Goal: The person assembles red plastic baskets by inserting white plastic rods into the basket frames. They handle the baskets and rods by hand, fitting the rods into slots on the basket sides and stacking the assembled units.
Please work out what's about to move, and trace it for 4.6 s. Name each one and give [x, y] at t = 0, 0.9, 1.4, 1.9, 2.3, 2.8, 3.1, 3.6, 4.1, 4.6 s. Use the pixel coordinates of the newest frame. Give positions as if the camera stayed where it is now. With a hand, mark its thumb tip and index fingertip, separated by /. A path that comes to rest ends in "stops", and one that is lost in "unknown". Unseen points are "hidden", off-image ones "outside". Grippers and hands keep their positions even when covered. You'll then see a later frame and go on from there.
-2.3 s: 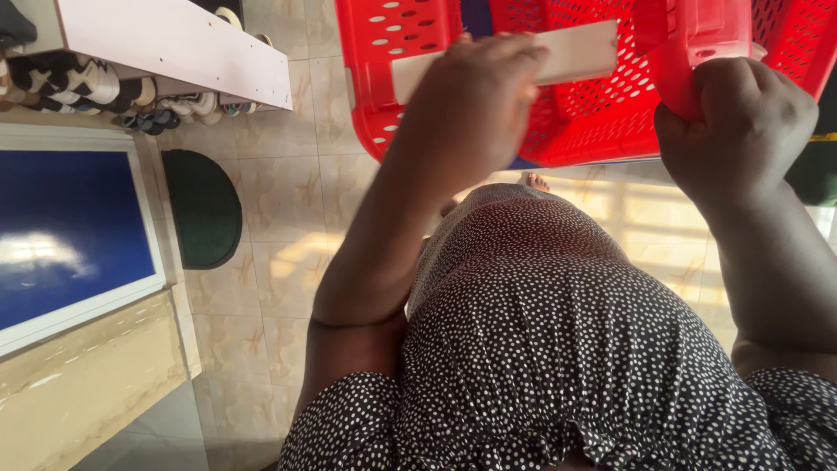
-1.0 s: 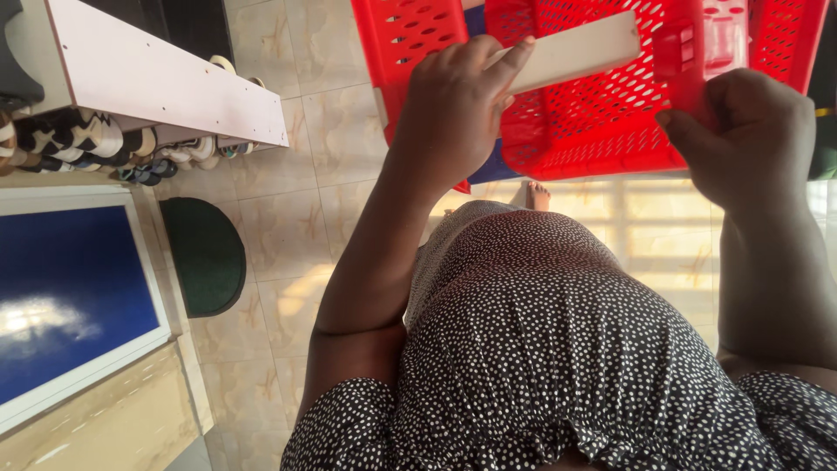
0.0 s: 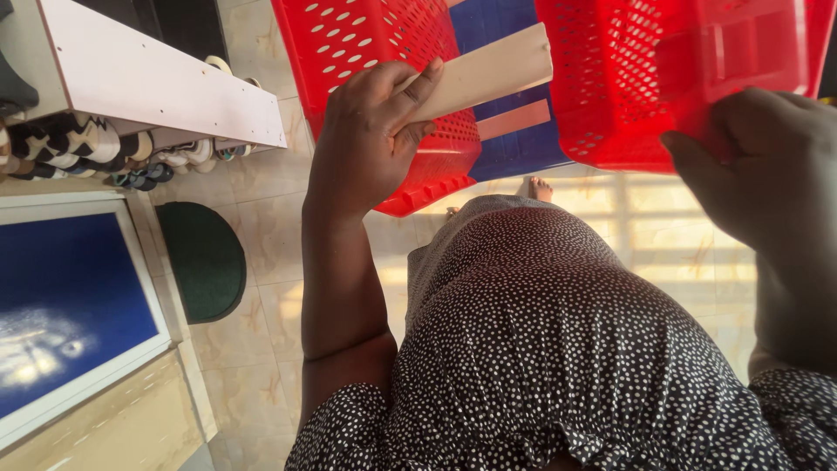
red perforated plastic basket: [379, 65] [361, 68] [358, 62] [357, 83] [359, 87] [364, 86] [361, 76] [342, 40] [353, 74] [352, 57]
red perforated plastic basket: [680, 79] [592, 60] [586, 56] [567, 58] [555, 48] [558, 46] [552, 38] [540, 46] [541, 44] [538, 13]
white plastic rod: [464, 79] [489, 103] [488, 102] [459, 124] [451, 133] [449, 134] [446, 133] [451, 123] [444, 120] [471, 136]
left hand: [427, 123]/[445, 56] [455, 129]/[486, 81] [466, 131]/[485, 77] [491, 137]/[475, 75] [497, 145]/[485, 90] [495, 142]/[489, 88] [496, 141]/[482, 90] [423, 118]/[378, 51] [332, 89]/[318, 53] [368, 120]/[330, 77]
right hand: [678, 144]/[716, 155] [584, 146]/[626, 156] [566, 150]/[604, 150] [584, 122]/[597, 105] [576, 132]/[570, 78] [569, 136]/[564, 82] [567, 132]/[558, 82] [565, 38]/[559, 0] outside outside

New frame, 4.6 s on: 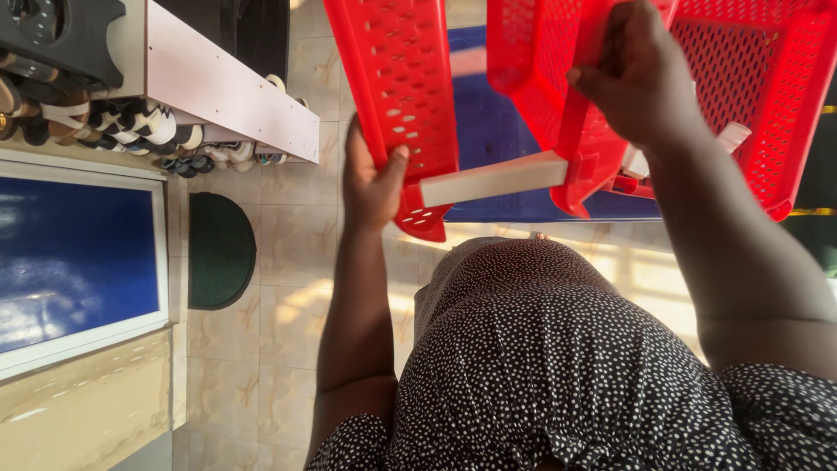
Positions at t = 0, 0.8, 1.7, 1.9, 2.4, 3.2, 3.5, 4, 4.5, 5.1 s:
red perforated plastic basket: [399, 92] [398, 89] [418, 109] [418, 109] [422, 110] [415, 113] [413, 109] [402, 103] [394, 96] [392, 73]
red perforated plastic basket: [569, 85] [588, 88] [588, 108] [587, 107] [588, 111] [585, 113] [580, 104] [565, 113] [570, 83] [590, 84]
white plastic rod: [492, 179] [474, 222] hidden hidden hidden hidden hidden hidden [477, 152] [472, 121]
left hand: [401, 148]/[376, 104] [420, 177]/[336, 160] [443, 204]/[404, 180] [446, 205]/[405, 180] [456, 210]/[431, 192] [521, 219]/[519, 184] [538, 221]/[526, 170] [399, 99]/[357, 74] [395, 155]/[360, 112] [432, 192]/[382, 172]
right hand: [572, 70]/[596, 29] [537, 197]/[536, 192] [594, 203]/[585, 171] [589, 207]/[584, 175] [584, 211]/[577, 176] [578, 216]/[575, 192] [576, 173]/[576, 147] [529, 54]/[539, 33] [551, 91]/[570, 80] [531, 184]/[533, 175]

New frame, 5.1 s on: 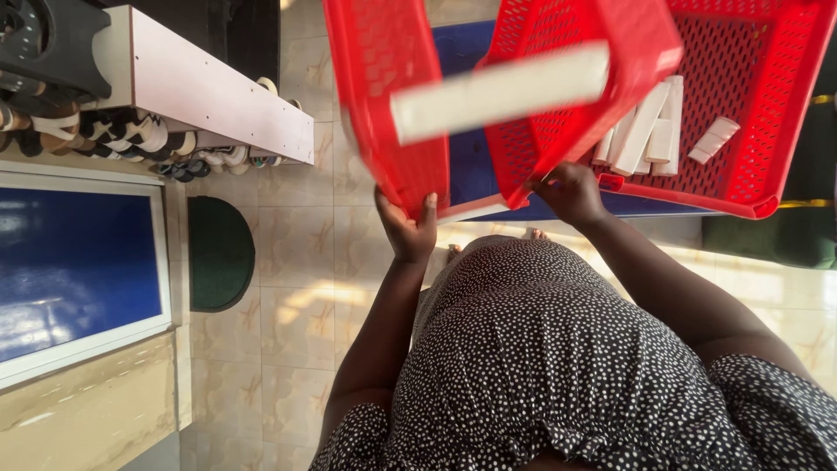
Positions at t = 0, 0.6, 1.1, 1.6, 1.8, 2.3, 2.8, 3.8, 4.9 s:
red perforated plastic basket: [390, 79] [381, 113] [378, 112] [383, 110] [381, 111] [384, 110] [377, 90] [381, 102] [384, 110]
red perforated plastic basket: [588, 85] [565, 99] [557, 103] [557, 100] [557, 101] [556, 99] [556, 90] [558, 80] [571, 101]
white plastic rod: [469, 126] [463, 94] [463, 94] [463, 94] [463, 94] [463, 94] [463, 94] [466, 102] hidden
left hand: [432, 197]/[381, 177] [488, 203]/[461, 174] [503, 196]/[504, 155] [511, 203]/[513, 156] [513, 201]/[517, 155] [516, 195]/[520, 157] [477, 187]/[448, 135] [397, 183]/[365, 137] [511, 132]/[507, 84]
right hand: [530, 186]/[532, 177] [524, 210]/[520, 193] [567, 201]/[569, 155] [565, 200]/[564, 157] [566, 201]/[563, 161] [562, 203]/[555, 164] [565, 149]/[564, 119] [550, 121]/[572, 88] [555, 180]/[568, 169]

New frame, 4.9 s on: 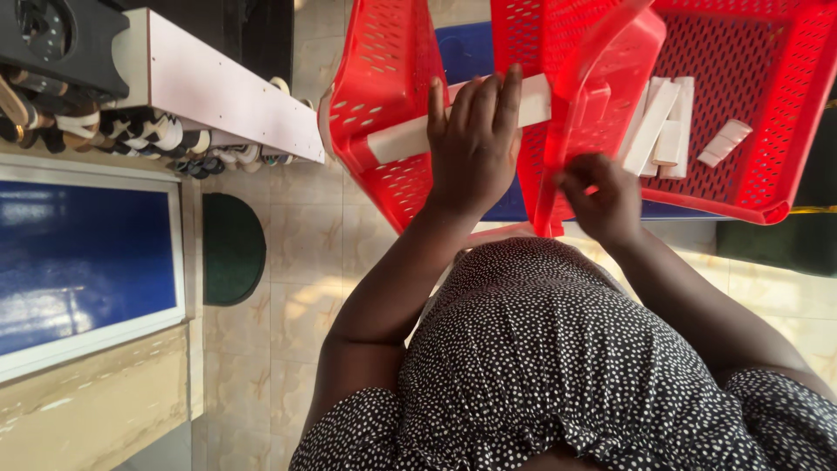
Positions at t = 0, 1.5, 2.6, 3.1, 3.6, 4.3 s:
red perforated plastic basket: [386, 98] [409, 94] [409, 90] [413, 89] [429, 91] [412, 61]
red perforated plastic basket: [575, 92] [573, 72] [566, 72] [570, 76] [574, 89] [549, 99]
left hand: [513, 122]/[509, 72] [529, 132]/[540, 82] [504, 147]/[501, 115] [511, 162]/[505, 125] [520, 186]/[516, 154] [457, 167]/[408, 155]
right hand: [559, 173]/[572, 161] [579, 123]/[592, 123] [572, 132]/[588, 132] [640, 71]/[647, 72] outside [598, 24]/outside

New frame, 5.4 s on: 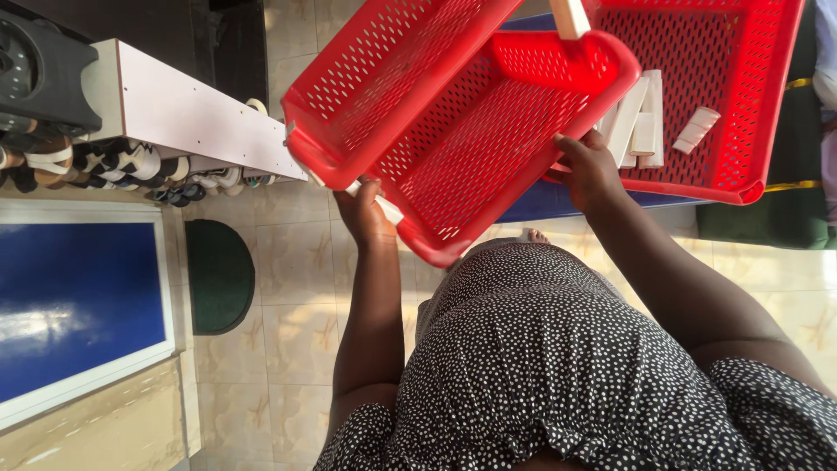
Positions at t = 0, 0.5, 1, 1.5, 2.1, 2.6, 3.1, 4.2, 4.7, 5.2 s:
red perforated plastic basket: [392, 72] [427, 81] [423, 79] [380, 63] [386, 70] [388, 102] [336, 105] [527, 84] [520, 88] [242, 128]
red perforated plastic basket: [494, 141] [475, 170] [478, 166] [469, 151] [477, 155] [477, 167] [457, 149] [396, 99] [382, 104] [410, 112]
white plastic rod: [569, 16] [572, 61] [571, 72] [561, 46] [549, 30] [543, 31] hidden hidden hidden hidden
left hand: [376, 184]/[348, 163] [349, 177]/[328, 164] [359, 179]/[312, 172] [344, 204]/[336, 183] [330, 228]/[338, 195] [344, 253]/[312, 205] [338, 231]/[311, 203] [298, 190]/[314, 164] [293, 197]/[306, 178] [295, 199]/[306, 161]
right hand: [561, 137]/[561, 126] [594, 122]/[604, 117] [591, 142]/[594, 135] [586, 127]/[587, 111] [596, 72]/[588, 63] [604, 26]/[596, 33] unknown

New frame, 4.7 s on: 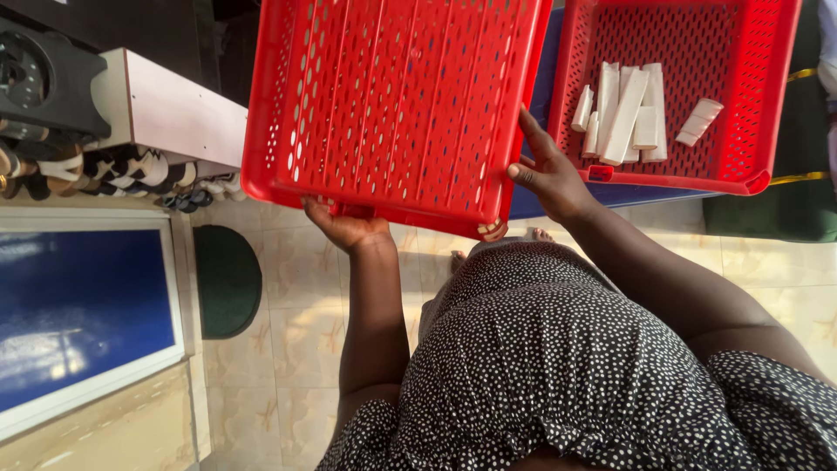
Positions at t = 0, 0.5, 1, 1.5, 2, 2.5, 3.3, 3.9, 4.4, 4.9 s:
red perforated plastic basket: [530, 85] [255, 125] [230, 116] [220, 119] [353, 32] [372, 68] [356, 97] [358, 99] [368, 84] [383, 98]
red perforated plastic basket: [392, 102] [420, 109] [405, 112] [395, 108] [422, 137] [463, 144] [486, 105] [511, 104] [507, 101] [514, 115]
left hand: [303, 193]/[316, 175] [306, 195]/[317, 158] [323, 192]/[331, 154] [364, 208]/[372, 180] [267, 246]/[289, 214] [312, 248]/[326, 220] [435, 232]/[435, 198] [528, 238]/[518, 190] [514, 246]/[517, 181] [488, 248]/[476, 185]
right hand: [510, 170]/[525, 107] [577, 103]/[535, 81] [559, 64]/[539, 61] [557, 59]/[542, 74] [562, 68]/[553, 73] [578, 50]/[558, 36] [578, 32]/outside [572, 63]/[547, 23] [558, 112]/[560, 76] [595, 155]/[629, 125]

